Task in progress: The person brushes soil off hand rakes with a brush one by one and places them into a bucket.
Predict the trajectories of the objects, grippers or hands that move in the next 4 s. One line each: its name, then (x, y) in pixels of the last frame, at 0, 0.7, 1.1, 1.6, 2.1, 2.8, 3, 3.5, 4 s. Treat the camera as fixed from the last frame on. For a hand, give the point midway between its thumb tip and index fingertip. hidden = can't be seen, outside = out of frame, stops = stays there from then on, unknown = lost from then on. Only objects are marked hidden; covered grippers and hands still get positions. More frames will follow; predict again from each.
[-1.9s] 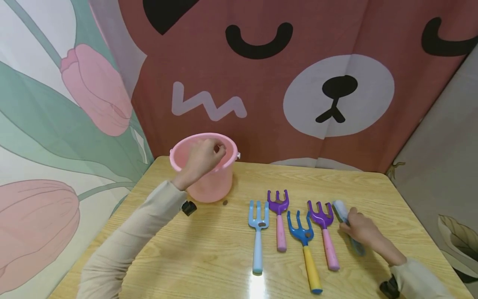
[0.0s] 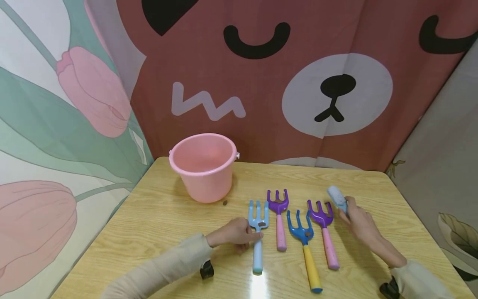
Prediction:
light blue scrub brush: (344, 207) (342, 207) (341, 207) (340, 208) (338, 205) (328, 203) (324, 204) (306, 204) (286, 206)
light blue hand rake: (258, 234) (258, 234) (254, 230) (252, 229) (249, 221) (250, 213) (252, 211) (256, 211) (259, 211)
left hand: (257, 242) (259, 245) (255, 242) (256, 237) (252, 229) (256, 220) (258, 218) (262, 217) (266, 217)
right hand: (346, 204) (343, 205) (343, 206) (342, 206) (339, 203) (328, 203) (324, 205) (310, 205) (290, 207)

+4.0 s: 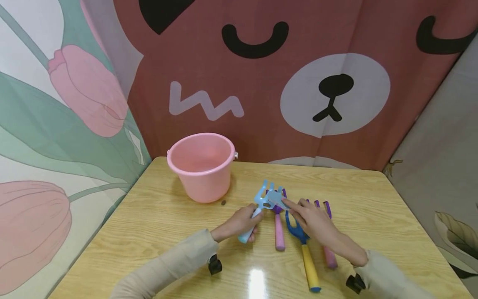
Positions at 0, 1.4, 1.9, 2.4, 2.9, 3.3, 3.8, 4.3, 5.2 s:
light blue scrub brush: (285, 205) (283, 199) (284, 201) (286, 202) (284, 204) (284, 203) (285, 200) (283, 197) (276, 200)
light blue hand rake: (258, 211) (248, 209) (246, 208) (244, 205) (245, 205) (246, 207) (247, 208) (250, 209) (253, 213)
left hand: (264, 217) (255, 214) (253, 213) (252, 210) (250, 212) (251, 212) (254, 213) (256, 213) (261, 219)

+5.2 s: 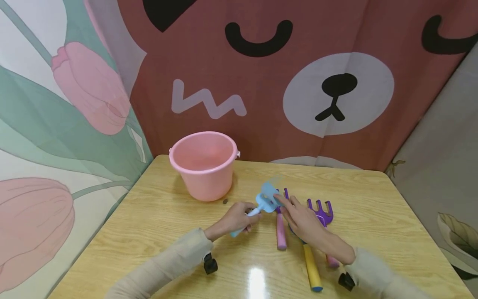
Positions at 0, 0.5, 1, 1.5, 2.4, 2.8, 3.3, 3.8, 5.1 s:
light blue scrub brush: (278, 199) (292, 194) (297, 195) stops
light blue hand rake: (255, 212) (252, 207) (251, 199) (248, 191) (241, 178) (232, 168) (219, 157) (209, 155) (203, 157)
left hand: (263, 218) (259, 215) (258, 207) (255, 198) (247, 184) (241, 172) (225, 161) (215, 159) (209, 157)
right hand: (282, 203) (295, 197) (299, 198) (300, 200) stops

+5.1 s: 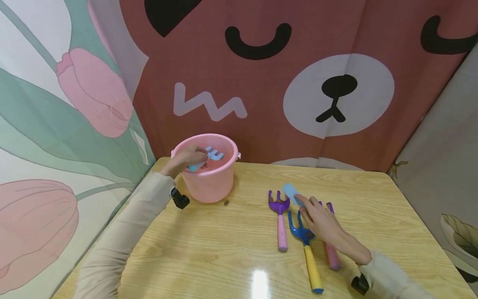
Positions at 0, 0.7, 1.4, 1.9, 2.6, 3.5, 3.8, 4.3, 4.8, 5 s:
light blue scrub brush: (298, 199) (299, 201) (299, 201) (300, 202) (301, 203) (303, 201) (304, 203) (305, 204) stops
light blue hand rake: (204, 159) (209, 163) (209, 167) stops
left hand: (210, 159) (210, 163) (208, 163) (212, 166) (212, 162) (214, 155) (215, 157) (219, 159) (226, 164) (232, 169)
right hand: (300, 204) (302, 204) (302, 205) (302, 206) (302, 206) (304, 204) (305, 205) (306, 206) (309, 205) (310, 205)

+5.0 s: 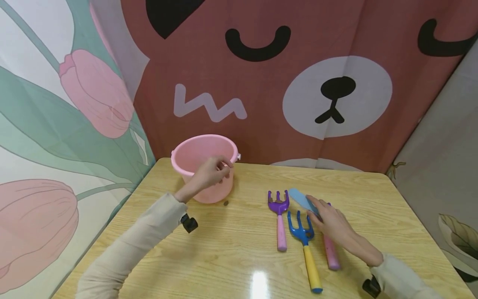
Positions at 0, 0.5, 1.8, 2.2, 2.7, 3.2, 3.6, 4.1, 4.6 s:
left hand: (232, 169) (244, 186) (264, 213) (271, 223) (277, 227) (279, 231) stops

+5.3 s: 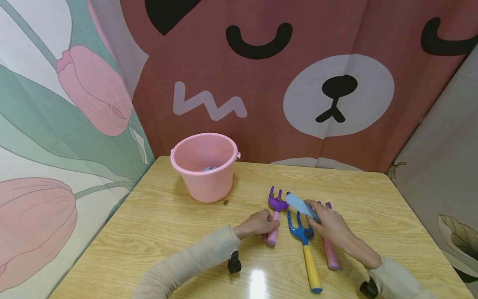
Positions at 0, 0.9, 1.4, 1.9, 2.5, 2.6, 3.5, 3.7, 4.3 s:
light blue scrub brush: (305, 208) (303, 208) (302, 208) (299, 204) (291, 196) (288, 196) (289, 195) (290, 198) (296, 195)
purple hand rake with pink handle: (276, 215) (269, 214) (265, 213) (263, 211) stops
left hand: (278, 225) (273, 222) (269, 221) stops
right hand: (308, 210) (307, 209) (305, 209) (301, 204) (294, 196) (292, 197) (292, 198) (293, 199) (300, 196)

